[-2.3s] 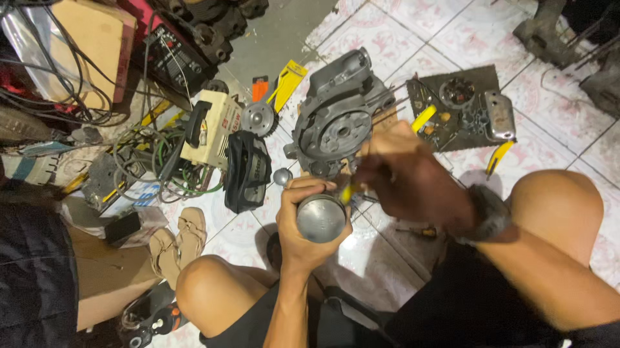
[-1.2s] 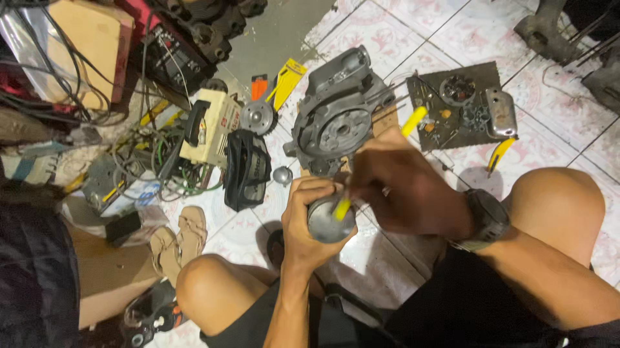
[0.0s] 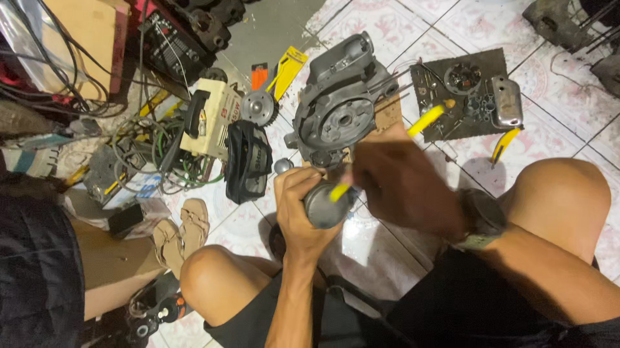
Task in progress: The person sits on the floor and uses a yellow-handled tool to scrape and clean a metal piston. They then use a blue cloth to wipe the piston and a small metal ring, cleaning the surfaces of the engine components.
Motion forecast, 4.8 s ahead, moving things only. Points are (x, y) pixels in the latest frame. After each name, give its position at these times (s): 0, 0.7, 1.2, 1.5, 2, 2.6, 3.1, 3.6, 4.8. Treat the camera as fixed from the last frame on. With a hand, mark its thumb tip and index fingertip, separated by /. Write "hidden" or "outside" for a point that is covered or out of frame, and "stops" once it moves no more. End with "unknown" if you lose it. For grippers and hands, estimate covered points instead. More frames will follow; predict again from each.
yellow-handled wire brush: (340, 190) (340, 182) (341, 173) (341, 171) (343, 164) (345, 165) (341, 172) (352, 150) (345, 184)
left hand: (347, 192)/(318, 180) (341, 186)/(314, 178) (336, 188)/(304, 178) (333, 185)/(306, 179) (344, 187)/(310, 175) (344, 187)/(308, 175) (346, 185)/(311, 175) (354, 193)/(309, 177) (356, 203)/(329, 176)
right hand: (363, 168)/(368, 185) (362, 163)/(358, 177) (360, 153)/(364, 182) (354, 150)/(370, 171) (345, 146)/(381, 166) (358, 145)/(373, 156) (343, 155)/(375, 172) (362, 138)/(376, 142) (357, 155)/(358, 182)

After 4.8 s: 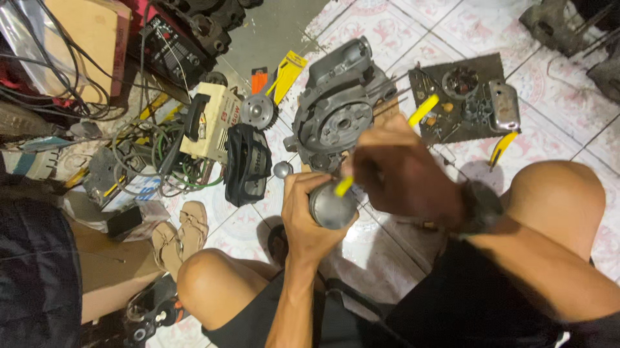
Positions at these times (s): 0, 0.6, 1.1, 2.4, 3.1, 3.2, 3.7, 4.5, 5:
metal piston: (332, 205) (334, 207) (331, 208) (316, 207) (308, 205) (308, 202) (299, 208) stops
yellow-handled wire brush: (344, 186) (343, 185) (350, 165) (338, 152) (360, 140) (353, 144) (326, 166) (311, 191) (312, 185)
left hand: (355, 204)/(328, 178) (353, 201)/(328, 180) (356, 200)/(325, 182) (346, 194)/(314, 178) (342, 196)/(301, 171) (340, 194)/(293, 178) (330, 199)/(288, 182) (324, 197)/(288, 186) (328, 199)/(291, 187)
right hand: (355, 157)/(357, 183) (345, 162)/(354, 183) (347, 156)/(368, 159) (354, 157)/(347, 154) (358, 166)/(333, 146) (363, 166)/(344, 144) (344, 184)/(334, 159) (328, 203)/(330, 200) (333, 195)/(331, 195)

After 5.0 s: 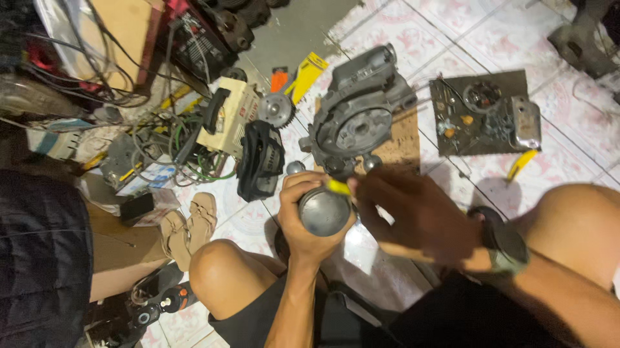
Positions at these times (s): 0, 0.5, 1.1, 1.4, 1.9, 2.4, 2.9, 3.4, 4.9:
metal piston: (324, 212) (318, 216) (334, 204) (335, 204) (344, 209) (344, 210) (344, 211) (346, 212) (326, 200)
yellow-handled wire brush: (338, 187) (359, 163) (351, 190) (352, 184) (348, 199) (350, 193) (350, 194) (353, 195) (363, 182)
left hand: (351, 202)/(316, 186) (351, 202)/(314, 189) (359, 204)/(327, 177) (353, 206)/(331, 177) (367, 214)/(339, 183) (374, 216)/(337, 185) (365, 213)/(338, 184) (359, 208)/(339, 184) (314, 217)/(324, 172)
right hand: (358, 198)/(357, 198) (371, 182)/(374, 174) (369, 190)/(363, 180) (367, 183)/(363, 172) (358, 188)/(368, 197) (358, 185)/(371, 196) (362, 187)/(372, 195) (360, 184)/(380, 194) (370, 186)/(371, 177)

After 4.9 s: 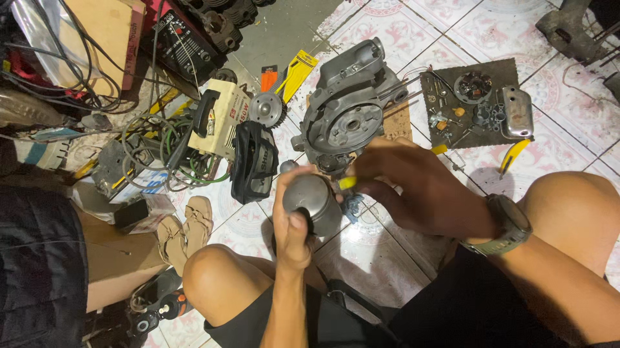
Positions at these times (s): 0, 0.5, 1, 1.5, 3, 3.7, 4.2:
yellow-handled wire brush: (348, 183) (343, 196) (339, 206) stops
left hand: (299, 221)/(311, 173) (313, 203)/(329, 186) (309, 207)/(326, 188) (302, 212)/(322, 189) (306, 208)/(325, 190) (312, 215)/(330, 191) (310, 213)/(326, 189)
right hand: (355, 186)/(355, 177) (355, 184)/(350, 193) (348, 203)/(342, 200) (352, 190)/(350, 198) (341, 211)/(338, 202) (347, 209)/(350, 204) (346, 199)/(350, 208)

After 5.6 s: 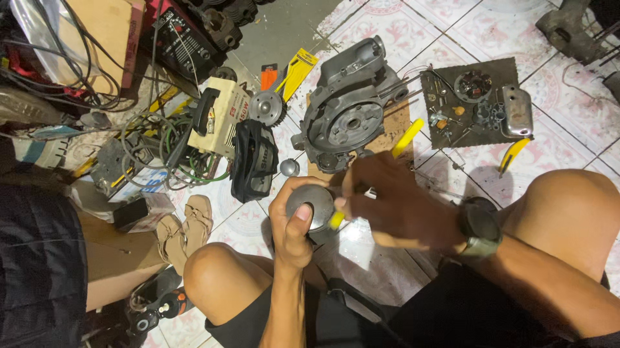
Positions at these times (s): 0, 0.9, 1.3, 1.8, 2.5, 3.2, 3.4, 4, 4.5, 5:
yellow-handled wire brush: (337, 218) (344, 204) (337, 225) (342, 213) (342, 210) (340, 215) (336, 224) (341, 208) (344, 201) (340, 213)
left hand: (309, 211)/(327, 188) (308, 225)/(322, 190) (313, 217)/(326, 189) (316, 216)/(327, 189) (312, 214)/(323, 187) stops
right hand: (350, 213)/(347, 213) (357, 188)/(354, 204) (350, 216)/(346, 225) (350, 207)/(348, 210) (353, 208)/(353, 210) (344, 200)/(351, 206) (348, 224)/(347, 221) (351, 203)/(352, 211) (356, 194)/(358, 202) (349, 211)/(350, 213)

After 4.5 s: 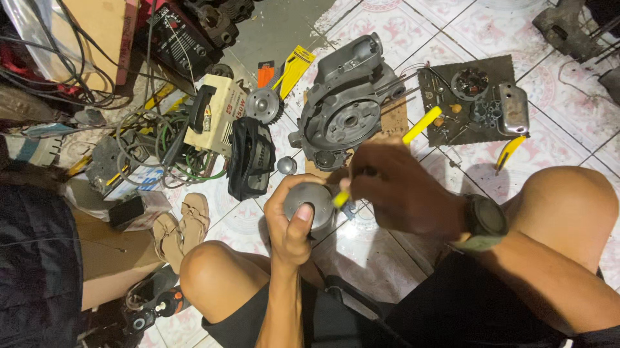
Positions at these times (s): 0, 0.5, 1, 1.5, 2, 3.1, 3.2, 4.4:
yellow-handled wire brush: (342, 198) (338, 210) (338, 210) (340, 210) (340, 206) (335, 225) (338, 214) (344, 221)
right hand: (354, 191)/(356, 199) (347, 208)/(348, 210) (353, 203)/(342, 204) (351, 209)/(348, 212) (352, 197)/(354, 206) (354, 220)/(338, 217) (354, 215)/(346, 214) (351, 203)/(351, 209)

